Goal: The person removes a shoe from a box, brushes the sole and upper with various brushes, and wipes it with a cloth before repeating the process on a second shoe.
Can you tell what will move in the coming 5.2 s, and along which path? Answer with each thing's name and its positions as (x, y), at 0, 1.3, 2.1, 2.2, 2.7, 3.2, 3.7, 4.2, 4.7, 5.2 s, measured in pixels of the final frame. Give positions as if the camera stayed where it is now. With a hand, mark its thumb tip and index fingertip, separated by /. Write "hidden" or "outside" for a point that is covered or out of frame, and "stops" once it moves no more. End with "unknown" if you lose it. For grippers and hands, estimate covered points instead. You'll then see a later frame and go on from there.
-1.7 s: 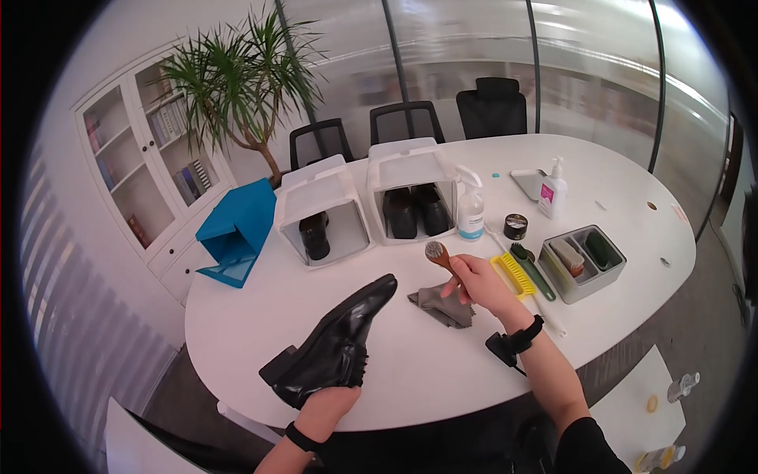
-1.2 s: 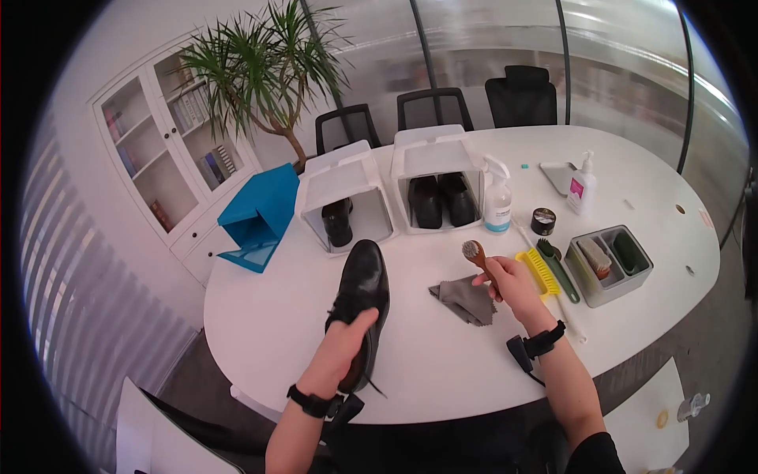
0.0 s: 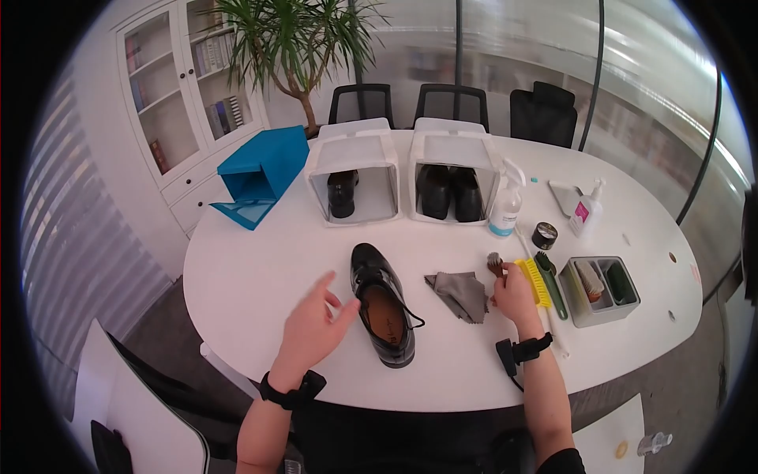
glossy black leather shoe: (383, 305) (370, 244) (370, 186) (371, 185) (368, 197) (377, 199) stops
matte black lace-up shoe: (434, 192) (434, 192) (434, 192) (434, 192) (434, 192) (434, 192) (431, 192) (432, 219) (397, 252) (404, 256)
left hand: (357, 307)/(336, 277) (330, 251)/(330, 247) (337, 268)/(343, 268) (336, 268)/(343, 267) (335, 268)/(341, 268) (336, 267)/(342, 268) (337, 264)/(341, 266) (414, 231)/(400, 231) (376, 276)/(380, 257) (337, 290)/(361, 294)
right hand: (496, 279)/(501, 268) (377, 295)/(400, 287) (365, 195)/(373, 182) (368, 194)/(376, 183) (365, 194)/(376, 185) (418, 194)/(425, 187) (427, 202)/(445, 186) (429, 267)/(448, 241) (422, 277)/(428, 258) (392, 308)/(390, 261)

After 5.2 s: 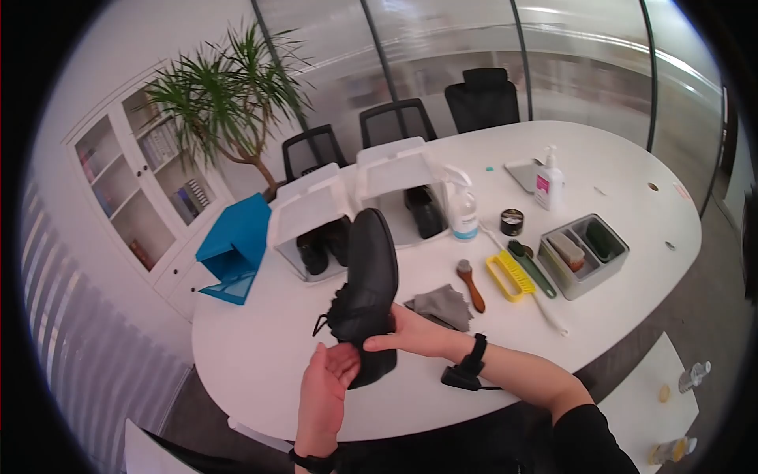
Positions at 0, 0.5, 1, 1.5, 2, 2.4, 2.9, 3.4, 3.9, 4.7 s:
matte black lace-up shoe: (366, 296) (374, 273) (321, 276) (319, 307) (329, 315) (336, 319) (342, 326) (351, 322) (348, 324) (343, 326)
wooden block shoe brush: (566, 250) (566, 250) (566, 250) (564, 251) (570, 252) (571, 245) (351, 302) (299, 331) (364, 299) (371, 296)
left hand: (314, 345)/(339, 341) (315, 310)/(352, 296) (299, 328)/(305, 292) (323, 314)/(326, 299) (347, 320)/(349, 303) (343, 314)/(361, 307) (371, 327)/(379, 337) (373, 330)/(383, 328) (374, 331)/(381, 336) (371, 342)/(377, 338)
right hand: (366, 348)/(357, 304) (372, 346)/(364, 290) (378, 326)/(364, 307) (568, 237)/(585, 242) (567, 245)/(580, 260) (584, 229)/(585, 230) (376, 314)/(350, 291) (316, 347)/(293, 334) (375, 309)/(360, 288) (381, 312)/(365, 285)

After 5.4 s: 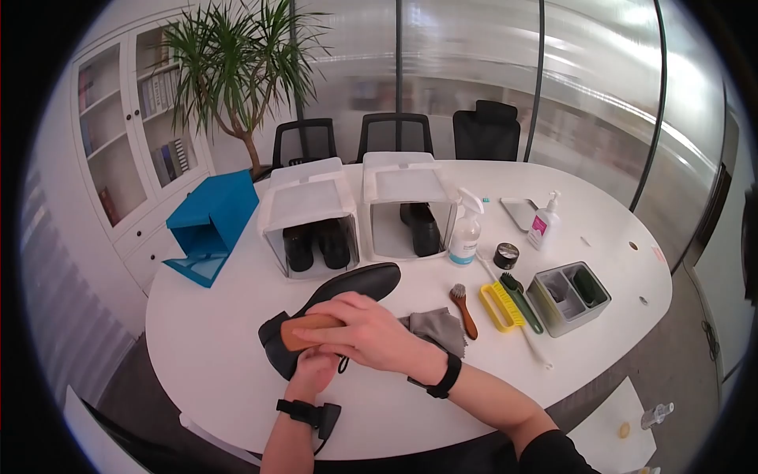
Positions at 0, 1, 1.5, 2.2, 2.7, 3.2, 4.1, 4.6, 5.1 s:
matte black lace-up shoe: (328, 306) (328, 298) (318, 317) (321, 295) (301, 282) (349, 293) (351, 305) (361, 305) (338, 308)
wooden block shoe brush: (310, 331) (318, 320) (375, 257) (388, 256) (349, 311) (377, 317) (396, 284) (414, 233) (364, 263)
left hand: (329, 362)/(334, 319) (311, 364)/(321, 330) (314, 354)/(321, 309) (271, 332)/(296, 304) (256, 325)/(285, 301) (306, 320)/(330, 306) (353, 363)/(352, 366) (351, 341)/(351, 325) (323, 333)/(324, 314)
right hand: (330, 346)/(305, 324) (336, 335)/(313, 319) (384, 279)/(370, 251) (391, 278)/(386, 242) (346, 315)/(347, 292) (372, 291)/(355, 286) (383, 281)/(380, 264) (406, 244)/(424, 205) (366, 288)/(368, 245)

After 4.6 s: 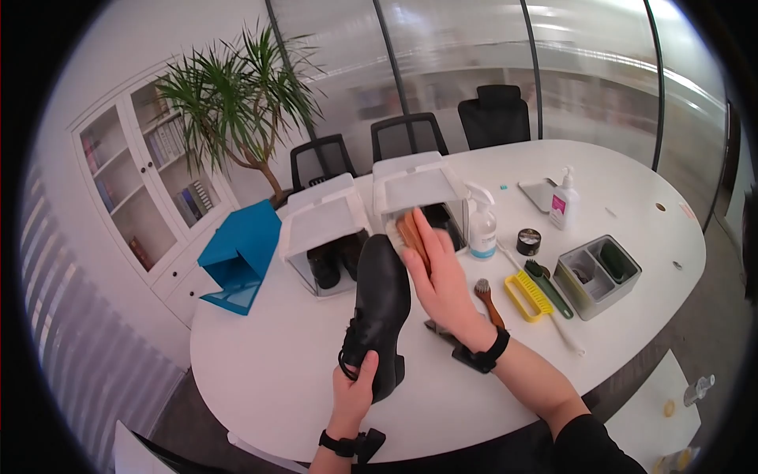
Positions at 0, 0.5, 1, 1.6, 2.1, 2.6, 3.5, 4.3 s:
matte black lace-up shoe: (378, 315) (357, 321) (336, 341) (342, 339) (342, 342) (347, 344) (298, 341) (309, 338)
wooden block shoe brush: (413, 241) (370, 277) (364, 345) (332, 281) (357, 338) (402, 394) (337, 330) (343, 321)
left hand: (370, 351)/(371, 335) (344, 345)/(346, 327) (309, 337)/(326, 324) (318, 335)/(331, 323) (316, 336)/(333, 325) (345, 341)/(349, 343) (304, 348)/(321, 329) (284, 351)/(296, 327)
right hand: (408, 253)/(419, 212) (376, 300)/(370, 259) (372, 359)/(353, 333) (336, 296)/(323, 271) (365, 348)/(352, 325) (424, 397)/(388, 389) (341, 352)/(333, 317) (347, 336)/(349, 299)

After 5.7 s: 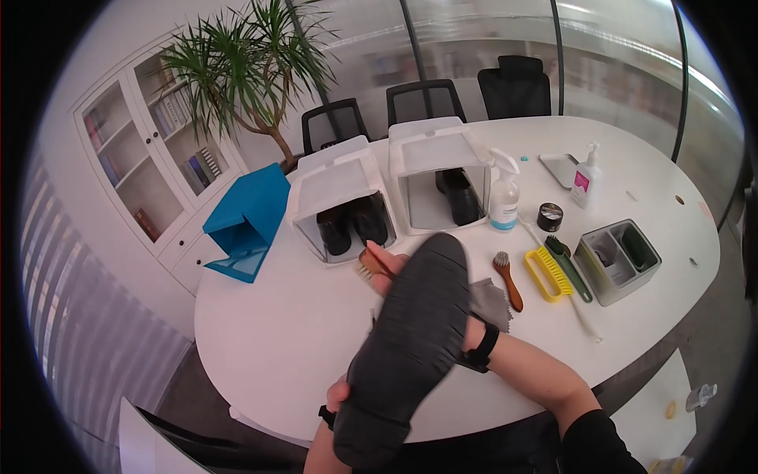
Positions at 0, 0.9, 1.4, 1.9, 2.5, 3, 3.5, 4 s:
matte black lace-up shoe: (405, 346) (344, 308) (355, 305) (380, 337) (378, 332) (371, 326) (399, 324) (362, 316)
wooden block shoe brush: (372, 265) (360, 331) (383, 358) (383, 276) (400, 238) (369, 303) (430, 224) (407, 274)
left hand: (338, 387)/(381, 349) (318, 332)/(348, 313) (327, 331)/(353, 316) (354, 369)/(367, 332) (353, 372)/(371, 337) (344, 350)/(362, 322) (412, 366)/(384, 372) (391, 359)/(365, 372)
right hand: (377, 287)/(372, 256) (362, 353)/(328, 321) (387, 369)/(346, 343) (383, 301)/(360, 265) (402, 253)/(394, 216) (378, 320)/(344, 293) (425, 225)/(413, 202) (414, 294)/(384, 266)

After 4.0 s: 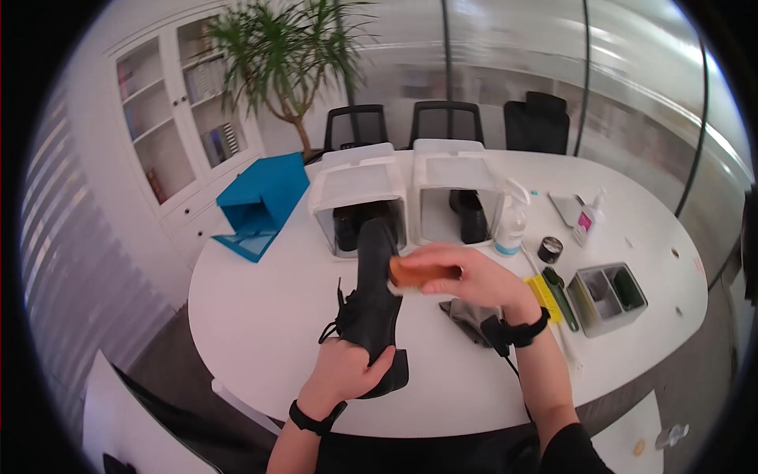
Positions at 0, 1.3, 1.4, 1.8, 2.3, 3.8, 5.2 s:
matte black lace-up shoe: (371, 308) (381, 322) (382, 322) (381, 319) (345, 271) (356, 294) (331, 293)
wooden block shoe brush: (422, 275) (451, 278) (478, 278) (556, 290) (569, 292) (536, 313) (536, 313)
green long-handled brush: (560, 297) (560, 297) (560, 297) (560, 297) (560, 297) (568, 282) (385, 353)
left hand: (392, 352)/(364, 362) (377, 315)/(363, 333) (380, 328)/(366, 335) (373, 340)/(353, 340) (306, 294)/(329, 273) (333, 319)/(358, 307) (319, 305)/(332, 291)
right hand: (427, 293)/(405, 263) (450, 279)/(452, 268) (472, 274)/(476, 270) (561, 277)/(555, 281) (576, 288)/(564, 279) (575, 293)/(580, 298) (410, 389)/(385, 362)

